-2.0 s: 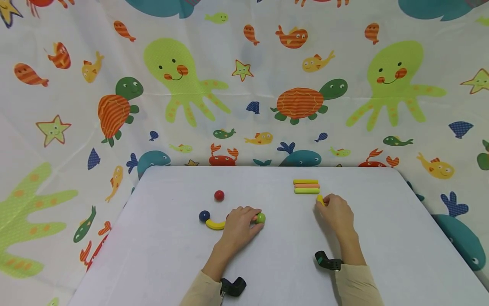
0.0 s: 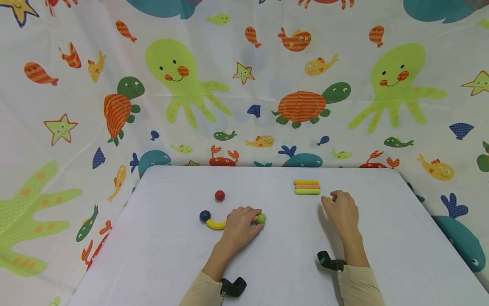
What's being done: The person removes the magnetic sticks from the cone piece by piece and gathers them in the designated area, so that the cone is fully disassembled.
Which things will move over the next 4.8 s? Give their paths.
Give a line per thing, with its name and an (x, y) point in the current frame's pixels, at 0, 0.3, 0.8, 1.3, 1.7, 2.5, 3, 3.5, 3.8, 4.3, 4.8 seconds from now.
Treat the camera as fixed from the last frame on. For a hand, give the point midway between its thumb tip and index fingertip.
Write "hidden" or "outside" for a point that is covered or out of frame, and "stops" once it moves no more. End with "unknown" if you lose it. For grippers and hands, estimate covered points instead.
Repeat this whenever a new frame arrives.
left hand: (258, 220) (258, 220) (255, 218) (255, 220) (255, 223) (255, 226) (254, 231) stops
right hand: (325, 198) (317, 196) (300, 201) (290, 205) (276, 211) (260, 225) (255, 227) stops

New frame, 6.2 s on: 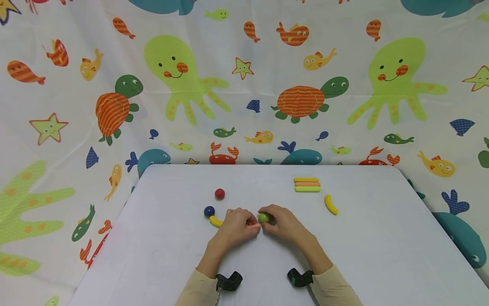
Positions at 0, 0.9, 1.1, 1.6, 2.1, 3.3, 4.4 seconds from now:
green ball: (264, 218) (266, 215) (270, 208) (284, 192) (297, 184) (327, 175) (332, 178)
right hand: (257, 220) (260, 216) (263, 210) (277, 194) (293, 185) (323, 176) (329, 179)

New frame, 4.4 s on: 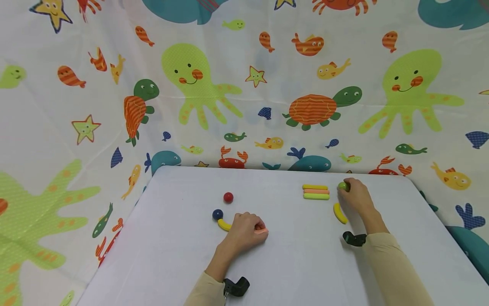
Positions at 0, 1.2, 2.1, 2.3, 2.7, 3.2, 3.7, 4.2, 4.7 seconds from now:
left hand: (260, 233) (260, 232) (261, 232) (261, 232) (261, 231) (261, 230) (260, 228) (248, 228) (240, 224)

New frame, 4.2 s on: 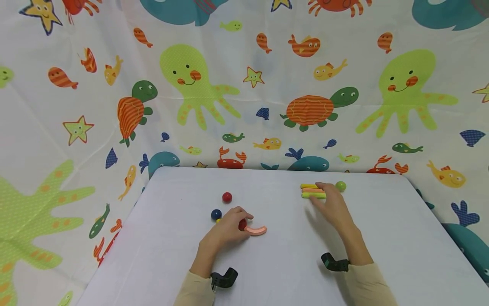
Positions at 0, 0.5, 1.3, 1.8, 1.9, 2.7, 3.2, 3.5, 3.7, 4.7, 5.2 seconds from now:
pink curved magnetic stick: (256, 231) (257, 230) (266, 226) (269, 227) (269, 227) (272, 227) stops
red ball: (242, 224) (242, 223) (251, 222) (257, 222) (257, 222) (260, 222) (262, 224) stops
yellow curved magnetic stick: (219, 221) hidden hidden (251, 226) (252, 227) (255, 228) (256, 229) stops
dark blue ball: (216, 215) (216, 215) (222, 220) (228, 221) (229, 221) (231, 222) stops
left hand: (247, 227) (239, 224) (250, 223) (255, 223) (256, 223) (259, 224) (261, 224) stops
right hand: (311, 192) (297, 199) (279, 211) (271, 217) (270, 219) (267, 229) stops

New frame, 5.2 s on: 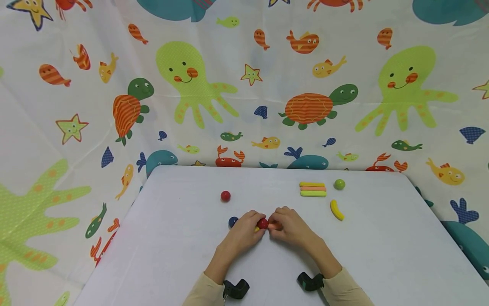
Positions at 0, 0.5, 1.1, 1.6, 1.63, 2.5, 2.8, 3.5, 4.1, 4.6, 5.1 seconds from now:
pink curved magnetic stick: (273, 226) (275, 223) (276, 223) (279, 222) (279, 222) (289, 209) (296, 205) (310, 207) (316, 205) (321, 203) (324, 202)
left hand: (261, 225) (261, 225) (260, 224) (260, 222) (259, 222) (254, 217) (254, 218) (251, 228) stops
right hand: (265, 229) (268, 226) (270, 226) (275, 226) (275, 225) (286, 212) (294, 209) (307, 211) (314, 210) (320, 208) (323, 208)

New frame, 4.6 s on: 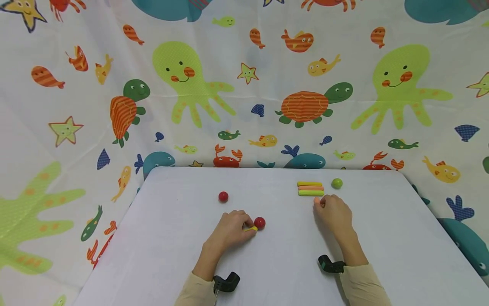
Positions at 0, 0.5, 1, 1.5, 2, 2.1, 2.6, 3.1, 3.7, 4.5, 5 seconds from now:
red ball: (259, 223) (259, 223) (260, 219) (260, 220) (261, 219) (262, 219) (264, 220) (266, 221) stops
right hand: (317, 207) (319, 206) (322, 203) (319, 199) (311, 195) (309, 195) (293, 200) (275, 209) (266, 218) (261, 223) (261, 223)

